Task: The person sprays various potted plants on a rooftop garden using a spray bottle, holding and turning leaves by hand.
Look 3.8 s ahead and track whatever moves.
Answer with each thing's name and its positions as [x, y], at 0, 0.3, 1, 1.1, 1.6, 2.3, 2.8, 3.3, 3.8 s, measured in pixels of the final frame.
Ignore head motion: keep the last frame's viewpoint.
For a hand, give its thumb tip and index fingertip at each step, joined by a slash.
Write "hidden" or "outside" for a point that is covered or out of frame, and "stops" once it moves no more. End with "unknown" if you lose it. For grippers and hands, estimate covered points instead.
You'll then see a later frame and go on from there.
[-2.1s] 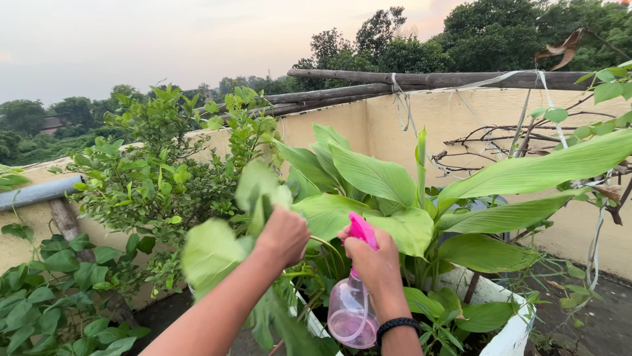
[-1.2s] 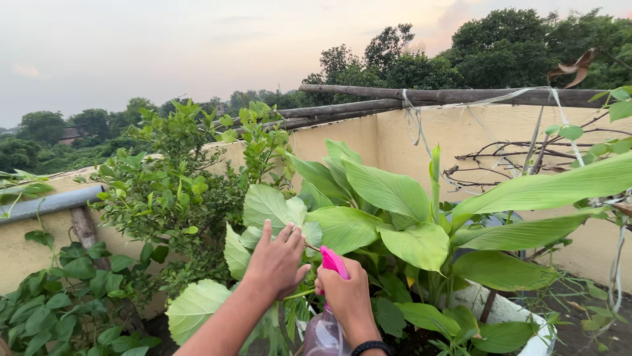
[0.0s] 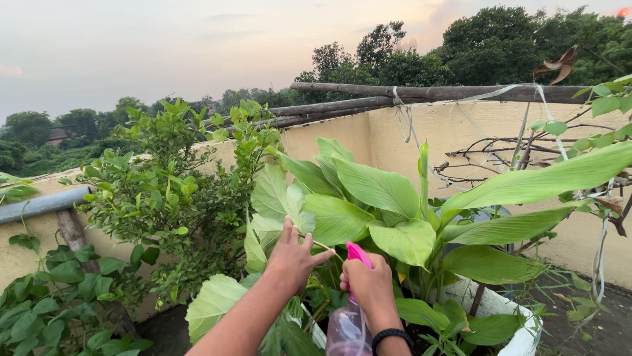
pink spray bottle: [351, 319] [364, 321] [365, 335] [365, 335] [348, 331] [321, 319] [322, 316] [340, 317] [369, 302]
large lobed okra leaf: [217, 307] [229, 304] [242, 305] [245, 307] [238, 310] [221, 315] [229, 321] [257, 323] [359, 308]
left hand: [298, 287]/[334, 250] [305, 283]/[325, 251] [314, 273]/[326, 243] [316, 274]/[329, 242] [311, 291]/[338, 245] [302, 263]/[311, 230] [298, 246]/[301, 211] [328, 234]/[317, 189] [309, 254]/[324, 234]
right hand: [350, 265]/[349, 272] [364, 266]/[362, 267] [359, 277]/[359, 286] [356, 278]/[354, 287] [340, 276]/[339, 281] [316, 267]/[311, 271] [320, 267]/[313, 262] [332, 271]/[321, 263] [379, 259]/[368, 234]

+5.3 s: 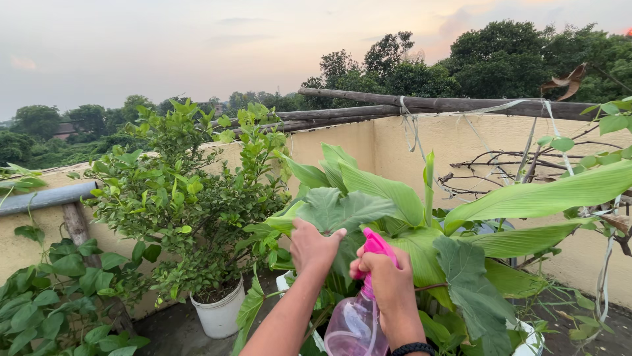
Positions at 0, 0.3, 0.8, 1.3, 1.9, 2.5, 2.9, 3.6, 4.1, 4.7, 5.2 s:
pink spray bottle: [359, 311] [356, 310] [349, 315] [334, 315] [334, 320] [352, 320] [352, 326] [349, 334] [354, 332] [346, 321] [338, 322]
large lobed okra leaf: [341, 213] [323, 208] [315, 210] [309, 214] [313, 215] [312, 213] [300, 213] [294, 220] [297, 218] [320, 219] [340, 220]
left hand: [345, 232]/[307, 230] [316, 231]/[306, 205] [299, 260]/[304, 243] [295, 272]/[321, 235] [298, 278]/[319, 240] [298, 263]/[294, 251] [309, 260]/[303, 254] [312, 264]/[307, 261] [304, 256]/[317, 236] [304, 258]/[310, 215] [308, 251]/[323, 224]
right hand: [365, 260]/[362, 253] [358, 246]/[354, 246] [338, 249]/[335, 257] [342, 251]/[325, 260] [339, 256]/[326, 275] [367, 252]/[348, 267] [360, 260]/[343, 271] [357, 269]/[342, 283] [368, 262]/[347, 274] [357, 245]/[337, 256] [351, 250]/[331, 261]

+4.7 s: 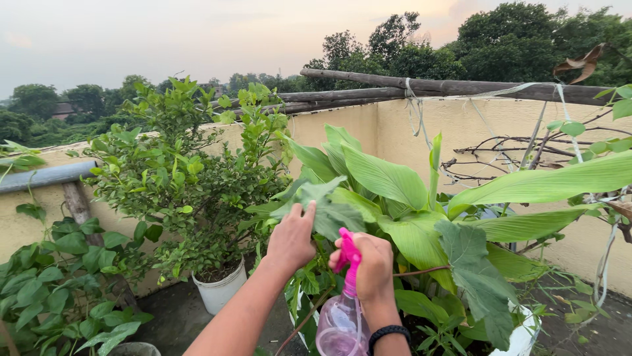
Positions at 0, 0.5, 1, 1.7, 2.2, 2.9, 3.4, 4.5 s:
pink spray bottle: [346, 307] [338, 308] [309, 324] [281, 329] [276, 336] outside [281, 354] [268, 355]
small lobed okra leaf: hidden hidden [256, 300] [263, 278] [265, 280] [270, 276] [269, 279] [260, 284]
large lobed okra leaf: [321, 206] [341, 206] [390, 276] stops
left hand: [304, 244]/[310, 202] [307, 238]/[323, 211] [266, 274]/[258, 259] [258, 287]/[261, 289] [253, 288]/[256, 290] [266, 297]/[267, 286] [265, 297]/[268, 293] [257, 293]/[256, 288]
right hand: [359, 232]/[338, 243] [352, 237]/[331, 248] [292, 258]/[284, 274] [285, 273]/[271, 288] [281, 281]/[271, 297] [269, 320]/[274, 320] [281, 314]/[280, 316] [262, 313]/[262, 316]

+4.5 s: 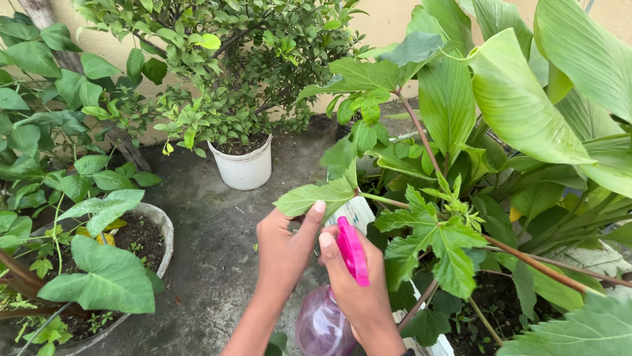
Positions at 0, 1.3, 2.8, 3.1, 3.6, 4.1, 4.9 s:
pink spray bottle: [331, 302] [334, 298] [323, 290] [323, 292] [420, 270] [543, 237] [532, 240]
small lobed okra leaf: [323, 192] [327, 183] [338, 193] [343, 191] [357, 175] hidden hidden
left hand: [319, 206]/[316, 195] [303, 211]/[295, 192] [309, 216]/[317, 184] [316, 230]/[334, 201] [378, 206]/[334, 133] [375, 191]/[384, 186] [433, 121]/[435, 82]
right hand: [326, 240]/[322, 239] [349, 233]/[338, 236] [329, 231]/[323, 230] [334, 231]/[328, 229] [435, 188]/[426, 177] [474, 182]/[467, 174] [494, 156]/[492, 149]

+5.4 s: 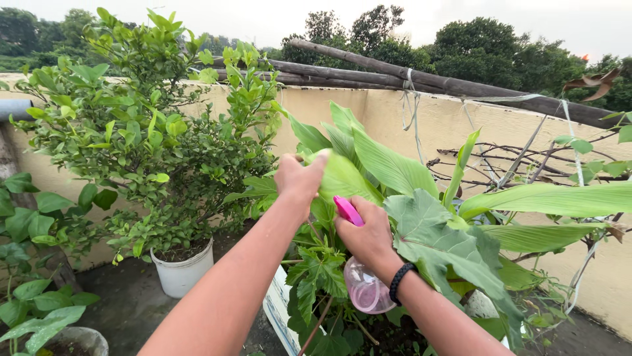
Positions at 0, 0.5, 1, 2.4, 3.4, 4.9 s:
pink spray bottle: [365, 269] [367, 253] [372, 246] [411, 277] [284, 301] outside
left hand: [331, 157]/[310, 168] [290, 180]/[285, 194] [285, 196]/[283, 193] [303, 224]/[310, 187] [262, 297]/[241, 258] [236, 288]/[246, 292]
right hand: [339, 215]/[344, 212] [332, 200]/[336, 198] [334, 195]/[335, 196] [380, 224]/[378, 227] [252, 268]/[275, 243] [249, 334]/[259, 317]

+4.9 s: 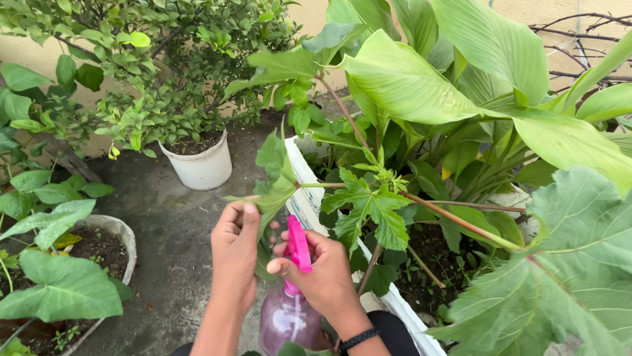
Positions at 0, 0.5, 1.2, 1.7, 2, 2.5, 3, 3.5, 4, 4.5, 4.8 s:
pink spray bottle: [291, 302] [293, 303] [297, 294] [296, 288] [300, 289] [303, 290] [307, 296] [306, 298] [292, 300] [294, 293] [294, 290]
small lobed okra leaf: [274, 188] [265, 199] [268, 198] [269, 198] [269, 198] [270, 198] [270, 197] [272, 196] [264, 197] [270, 201] [269, 200]
left hand: [247, 203]/[261, 206] [264, 213]/[272, 209] [265, 211]/[276, 209] [267, 210]/[278, 211] [266, 211]/[278, 211] [266, 212]/[279, 211] [262, 213]/[273, 207] [290, 226]/[277, 218] [254, 214]/[254, 208] [246, 213]/[249, 205] [244, 214]/[248, 204]
right hand: [268, 265]/[280, 238] [276, 269]/[286, 239] [293, 251]/[297, 226] [309, 237]/[305, 218] [307, 228]/[301, 221] [298, 239]/[292, 243] [302, 244]/[297, 245] [306, 243]/[300, 243] [286, 247]/[281, 254] [293, 244]/[284, 242] [299, 238]/[291, 241]

